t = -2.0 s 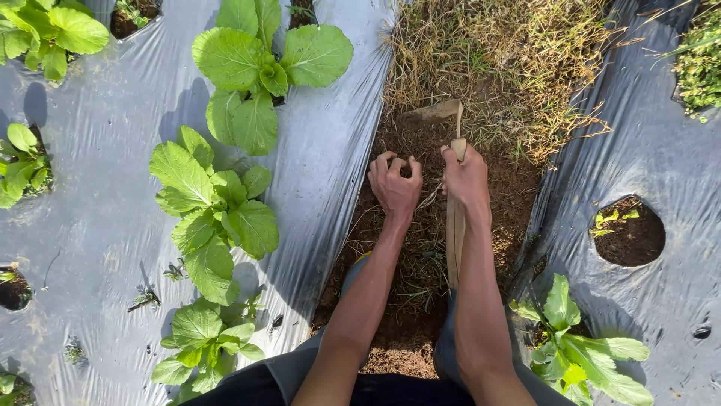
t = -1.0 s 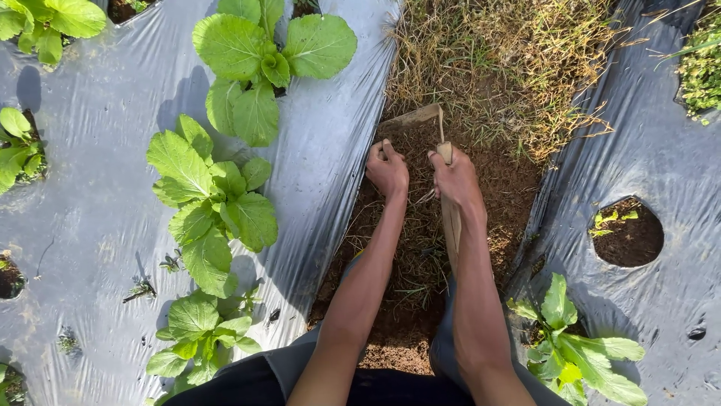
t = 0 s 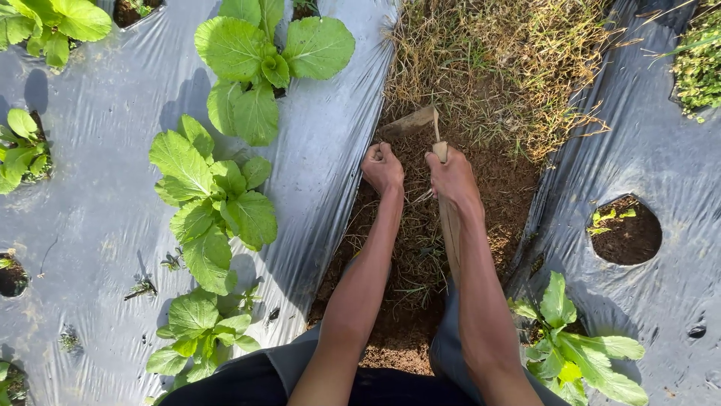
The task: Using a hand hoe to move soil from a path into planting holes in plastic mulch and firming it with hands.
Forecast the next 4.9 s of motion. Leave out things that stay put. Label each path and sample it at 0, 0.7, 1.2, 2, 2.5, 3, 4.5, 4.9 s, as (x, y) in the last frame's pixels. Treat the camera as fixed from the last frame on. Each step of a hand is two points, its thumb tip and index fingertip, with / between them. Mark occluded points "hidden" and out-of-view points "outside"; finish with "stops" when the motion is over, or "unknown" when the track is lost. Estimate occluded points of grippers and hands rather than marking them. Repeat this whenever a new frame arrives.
hand hoe with wooden handle: (444, 170) (449, 170) (448, 189) (460, 215) (481, 204) (471, 209) (431, 178) (441, 177)
left hand: (384, 147)/(392, 148) (400, 166)/(406, 179) (396, 158)/(395, 138) (424, 180)/(420, 179) (421, 160)/(422, 151) (423, 140)/(411, 127) (389, 148)/(389, 143) (387, 147)/(391, 144)
right hand: (429, 159)/(426, 167) (438, 151)/(432, 158) (439, 164)/(435, 181) (460, 188)/(454, 203) (485, 173)/(476, 190) (473, 182)/(465, 195) (427, 152)/(422, 164) (440, 152)/(433, 164)

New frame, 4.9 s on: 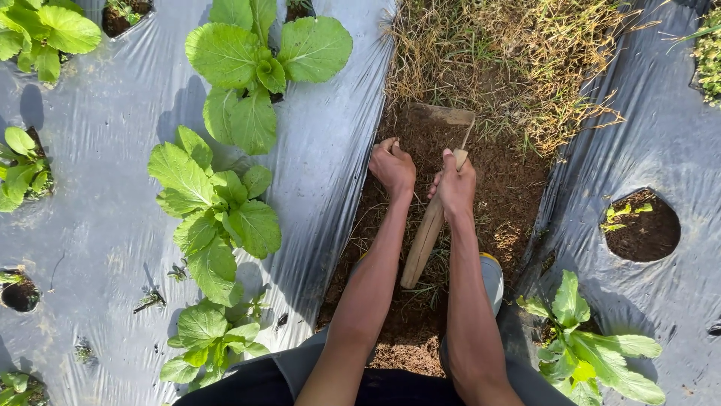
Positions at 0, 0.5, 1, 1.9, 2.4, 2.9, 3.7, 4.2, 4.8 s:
hand hoe with wooden handle: (449, 177) (449, 181) (448, 178) (445, 177) (443, 177) (460, 181) (467, 214) (483, 209) (472, 184)
left hand: (392, 147)/(396, 143) (393, 151)/(396, 146) (399, 156)/(404, 152) (391, 142)/(391, 142) (393, 146)/(393, 146) (419, 158)/(420, 158) (421, 175)/(424, 164) (410, 134)/(402, 120) (414, 146)/(414, 144)
right hand: (447, 152)/(441, 164) (447, 158)/(442, 169) (443, 156)/(439, 163) (434, 156)/(429, 163) (433, 159)/(429, 165) (460, 153)/(450, 171) (467, 185)/(458, 203) (489, 181)/(476, 198) (476, 155)/(463, 171)

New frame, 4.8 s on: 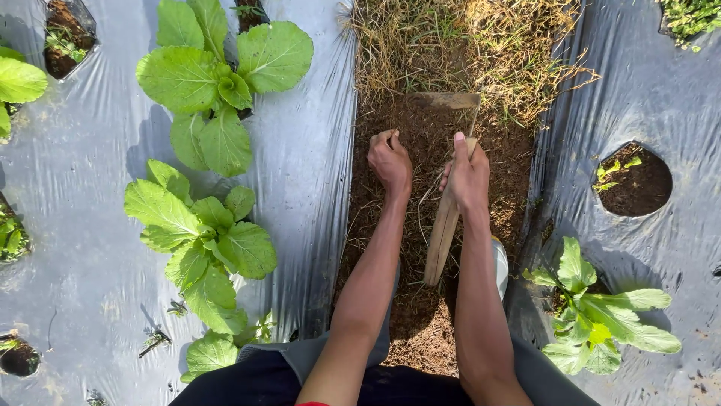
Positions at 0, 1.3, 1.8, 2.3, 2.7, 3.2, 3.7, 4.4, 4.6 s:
hand hoe with wooden handle: (462, 167) (487, 164) (494, 149) (557, 130) (605, 161) (607, 176) (570, 157) (543, 162) (543, 162)
left hand: (397, 136)/(397, 135) (404, 139)/(405, 112) (454, 92)/(450, 89) (486, 130)/(485, 133) (539, 149)/(558, 148) (540, 122)/(550, 86) (510, 117)/(504, 112) (512, 113)/(509, 107) (503, 108)/(505, 109)
right hand: (461, 137)/(451, 155) (480, 133)/(476, 156) (503, 111)/(492, 135) (574, 94)/(569, 113) (625, 132)/(600, 142) (624, 154)/(602, 161) (587, 130)/(568, 142) (559, 137)/(550, 152) (556, 136)/(543, 156)

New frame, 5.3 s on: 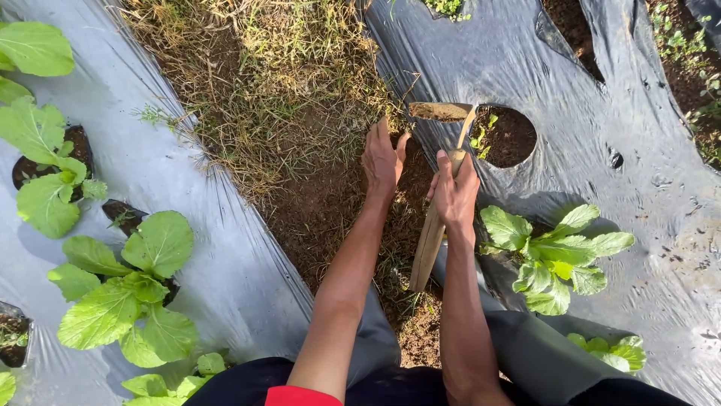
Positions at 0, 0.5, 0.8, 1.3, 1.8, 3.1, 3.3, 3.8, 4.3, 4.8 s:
hand hoe with wooden handle: (448, 178) (430, 180) (421, 171) (420, 171) (422, 174) (422, 170) (419, 172) (420, 177) (420, 178) (430, 174)
left hand: (406, 135)/(385, 122) (386, 134)/(385, 124) (386, 134)/(384, 126) (386, 132)/(383, 122) (386, 133)/(383, 128) (388, 136)/(385, 130) (389, 135)/(386, 128) (389, 138)/(386, 131) stops
right hand: (446, 152)/(441, 166) (423, 156)/(422, 170) (426, 145)/(424, 158) (412, 146)/(415, 159) (415, 148)/(417, 159) (415, 159)/(417, 155) (415, 165)/(415, 163) (412, 171)/(416, 171) (416, 173)/(419, 172) (424, 166)/(427, 165)

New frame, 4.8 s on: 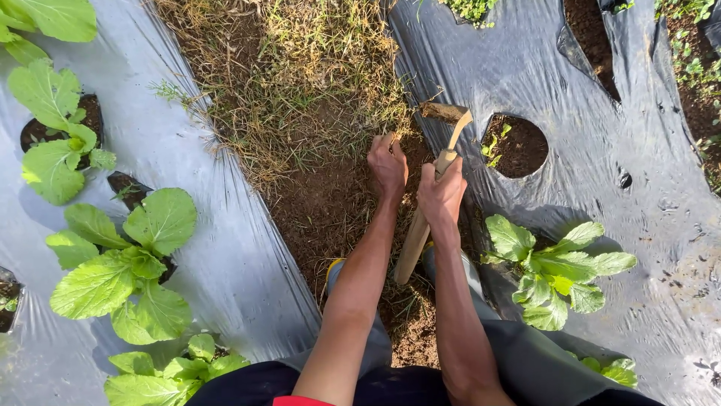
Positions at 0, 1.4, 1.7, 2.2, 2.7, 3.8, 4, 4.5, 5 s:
left hand: (397, 142)/(394, 134) (391, 144)/(389, 137) (392, 143)/(389, 137) (391, 143)/(389, 137) (383, 144)/(379, 137) (401, 148)/(381, 138) (399, 147)/(386, 141) (386, 150)/(381, 142) (383, 150)/(377, 143)
right hand: (433, 169)/(435, 168) (436, 165)/(435, 165) (431, 170)/(430, 169) (431, 170)/(431, 171) (433, 169)/(431, 166) (427, 162)/(422, 175) stops

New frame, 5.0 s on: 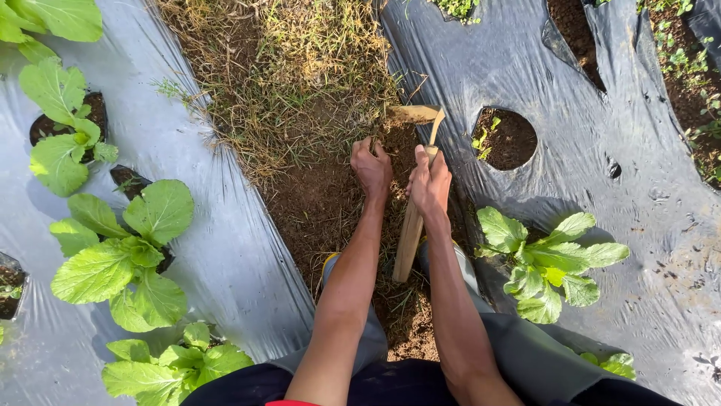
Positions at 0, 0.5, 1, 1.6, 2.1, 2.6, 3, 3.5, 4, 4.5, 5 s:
hand hoe with wooden handle: (426, 175) (419, 172) (416, 174) (418, 170) (421, 172) (416, 172) (409, 176) (408, 179) (411, 177) (410, 168) (407, 171)
left hand: (379, 145)/(373, 138) (375, 146)/(370, 140) (375, 146)/(369, 141) (373, 147)/(367, 142) (373, 147)/(367, 142) (372, 147)/(366, 142) (373, 147)/(367, 142) (372, 148)/(366, 143) (370, 148)/(364, 142) (368, 148)/(362, 143) (364, 150)/(358, 144)
right hand: (422, 148)/(416, 163) (418, 142)/(410, 161) (413, 144)/(406, 163) (420, 142)/(411, 161) (422, 143)/(411, 162) (415, 144)/(407, 162) (406, 147)/(399, 165) (405, 150)/(398, 169) (411, 148)/(402, 164) (413, 141)/(403, 158) (409, 143)/(398, 160)

